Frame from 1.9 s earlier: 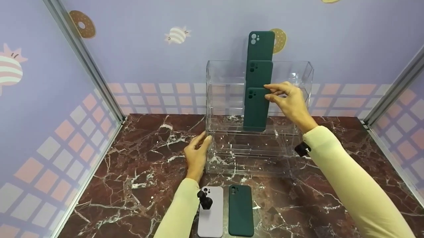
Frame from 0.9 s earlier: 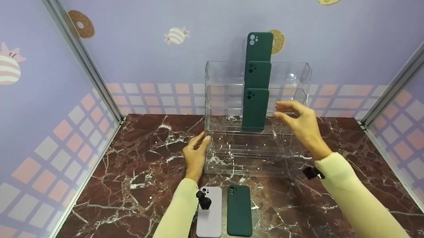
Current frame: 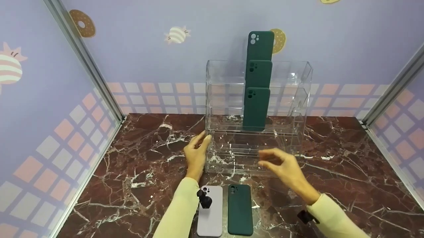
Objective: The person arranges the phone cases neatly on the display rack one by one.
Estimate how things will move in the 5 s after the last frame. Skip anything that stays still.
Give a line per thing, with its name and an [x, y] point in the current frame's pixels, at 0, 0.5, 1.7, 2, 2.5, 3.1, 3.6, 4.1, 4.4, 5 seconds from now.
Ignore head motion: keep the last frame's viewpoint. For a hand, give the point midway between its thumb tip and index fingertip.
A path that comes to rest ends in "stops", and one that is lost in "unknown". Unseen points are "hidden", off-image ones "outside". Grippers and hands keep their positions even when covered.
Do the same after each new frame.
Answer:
dark green phone case: [240, 210] [240, 210] [240, 210] [240, 210] [239, 211] [241, 206] [248, 198] [250, 183] [253, 168] [258, 141]
right hand: [257, 156] [246, 175] [241, 188] [240, 188] [242, 190] [243, 184] [249, 174] [254, 162] [259, 149] [265, 124]

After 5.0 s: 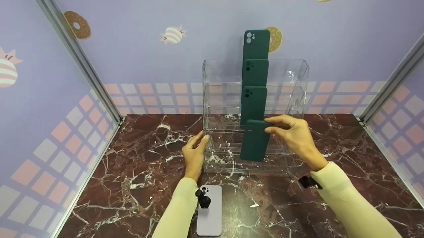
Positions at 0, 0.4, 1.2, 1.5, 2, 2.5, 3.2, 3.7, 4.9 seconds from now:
dark green phone case: [256, 140] [256, 131] [255, 129] [254, 130] stops
right hand: [263, 123] [263, 114] [260, 111] [259, 113] [259, 114] [257, 113] [258, 112] [257, 123] [227, 172]

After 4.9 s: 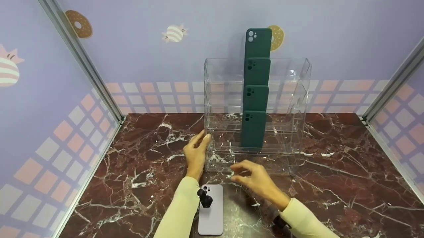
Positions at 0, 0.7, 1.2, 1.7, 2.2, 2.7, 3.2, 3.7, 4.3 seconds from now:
lilac phone case: [211, 210] [211, 210] [211, 210] [210, 210] [212, 210] [221, 206] [229, 200] [239, 181] [253, 152]
right hand: [228, 171] [217, 185] [215, 188] [215, 189] [218, 191] [225, 185] [233, 176] [244, 163] [261, 136]

